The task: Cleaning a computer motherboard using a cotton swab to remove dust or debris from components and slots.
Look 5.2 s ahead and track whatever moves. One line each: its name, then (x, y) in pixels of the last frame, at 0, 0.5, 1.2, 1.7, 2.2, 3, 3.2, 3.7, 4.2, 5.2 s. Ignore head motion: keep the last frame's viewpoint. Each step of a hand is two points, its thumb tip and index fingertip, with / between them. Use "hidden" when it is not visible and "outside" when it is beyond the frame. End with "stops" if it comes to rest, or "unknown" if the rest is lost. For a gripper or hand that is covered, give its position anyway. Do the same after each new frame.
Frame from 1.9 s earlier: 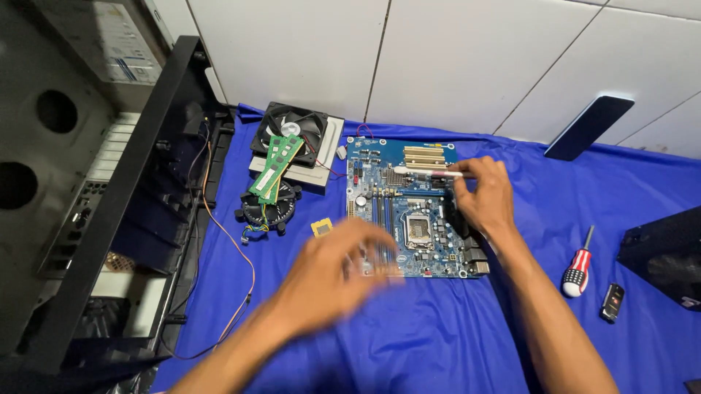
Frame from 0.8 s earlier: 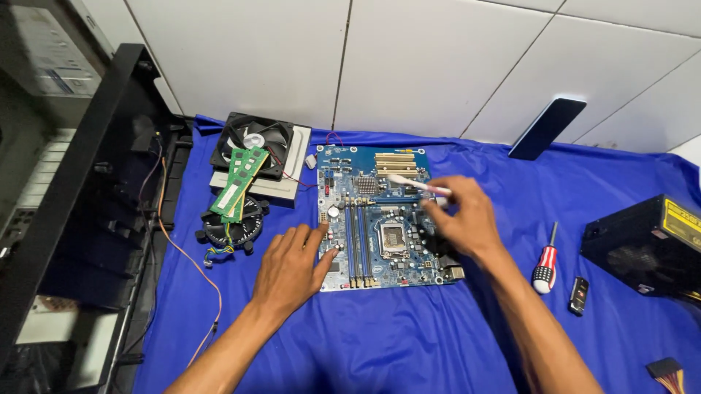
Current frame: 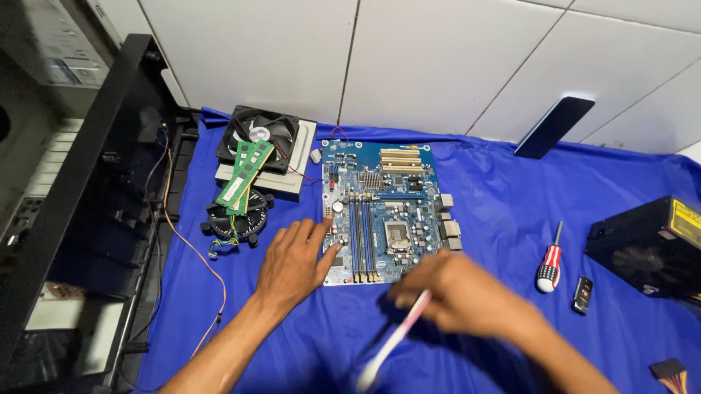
white and pink toothbrush: (399, 334) (380, 228) (378, 226) (370, 219) (372, 231) (376, 309) (427, 222) (442, 225) (439, 224) (450, 236)
metal CPU socket cover plate: (398, 235) (398, 235) (398, 235) (395, 237) (397, 240) (404, 266) stops
right hand: (403, 299)/(400, 298) (406, 232)/(384, 211) (399, 232)/(397, 217) (397, 233)/(392, 217) (390, 244)/(387, 234) (392, 321)/(398, 306) (448, 221)/(458, 229) (456, 223)/(465, 224) (463, 217)/(471, 226) (481, 223)/(488, 198)

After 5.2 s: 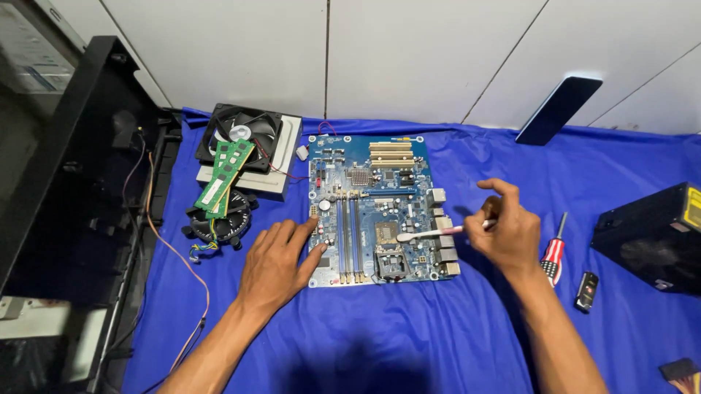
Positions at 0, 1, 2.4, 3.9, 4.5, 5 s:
white and pink toothbrush: (440, 232) (422, 222) (443, 251) (439, 225) (447, 220) (377, 242)
left hand: (324, 248)/(317, 223) (324, 245)/(316, 222) (323, 246)/(316, 222) (322, 246)/(315, 221) (323, 247)/(315, 222) (372, 258)/(370, 244)
right hand: (474, 217)/(479, 190) (457, 209)/(462, 179) (471, 221)/(465, 209) (477, 218)/(469, 208) (479, 218)/(471, 216) (418, 260)/(403, 244)

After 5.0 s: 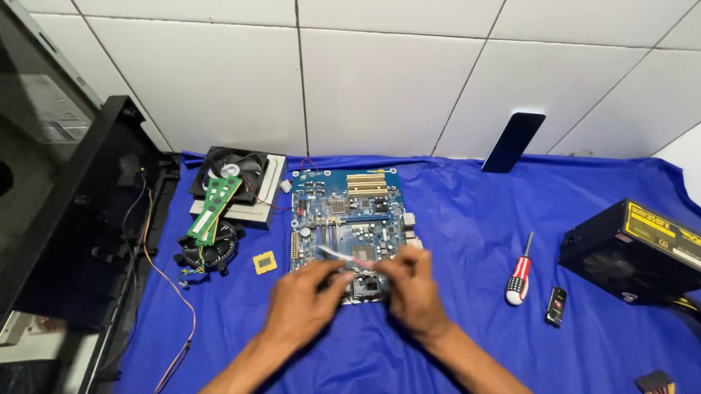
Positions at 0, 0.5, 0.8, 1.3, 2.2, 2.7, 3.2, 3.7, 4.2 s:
white and pink toothbrush: (353, 259) (334, 225) (341, 218) (323, 218) (347, 204) (356, 202) (310, 211) (306, 209) (310, 219)
left hand: (347, 273)/(347, 262) (316, 228)/(320, 225) (319, 223)/(327, 217) (304, 222)/(309, 221) (324, 209)/(330, 207) (339, 209)/(344, 209) (295, 218)/(297, 216) (290, 223)/(293, 218) (293, 227)/(299, 220)
right hand: (392, 276)/(376, 260) (400, 252)/(409, 229) (402, 247)/(421, 206) (398, 253)/(415, 207) (401, 255)/(415, 209) stops

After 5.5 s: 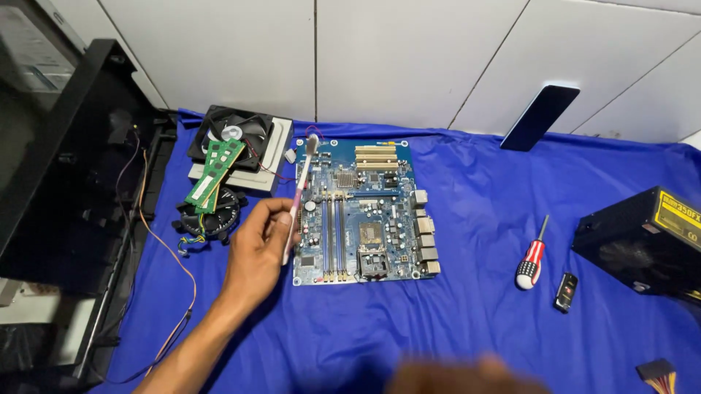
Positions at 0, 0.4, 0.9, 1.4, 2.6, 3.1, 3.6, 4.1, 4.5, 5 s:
white and pink toothbrush: (298, 199) (348, 191) (377, 183) (365, 169) (333, 163) (317, 191) (313, 175) (345, 154) (350, 170) (376, 174)
left hand: (285, 218)/(296, 207) (336, 225)/(338, 207) (304, 232)/(303, 212) stops

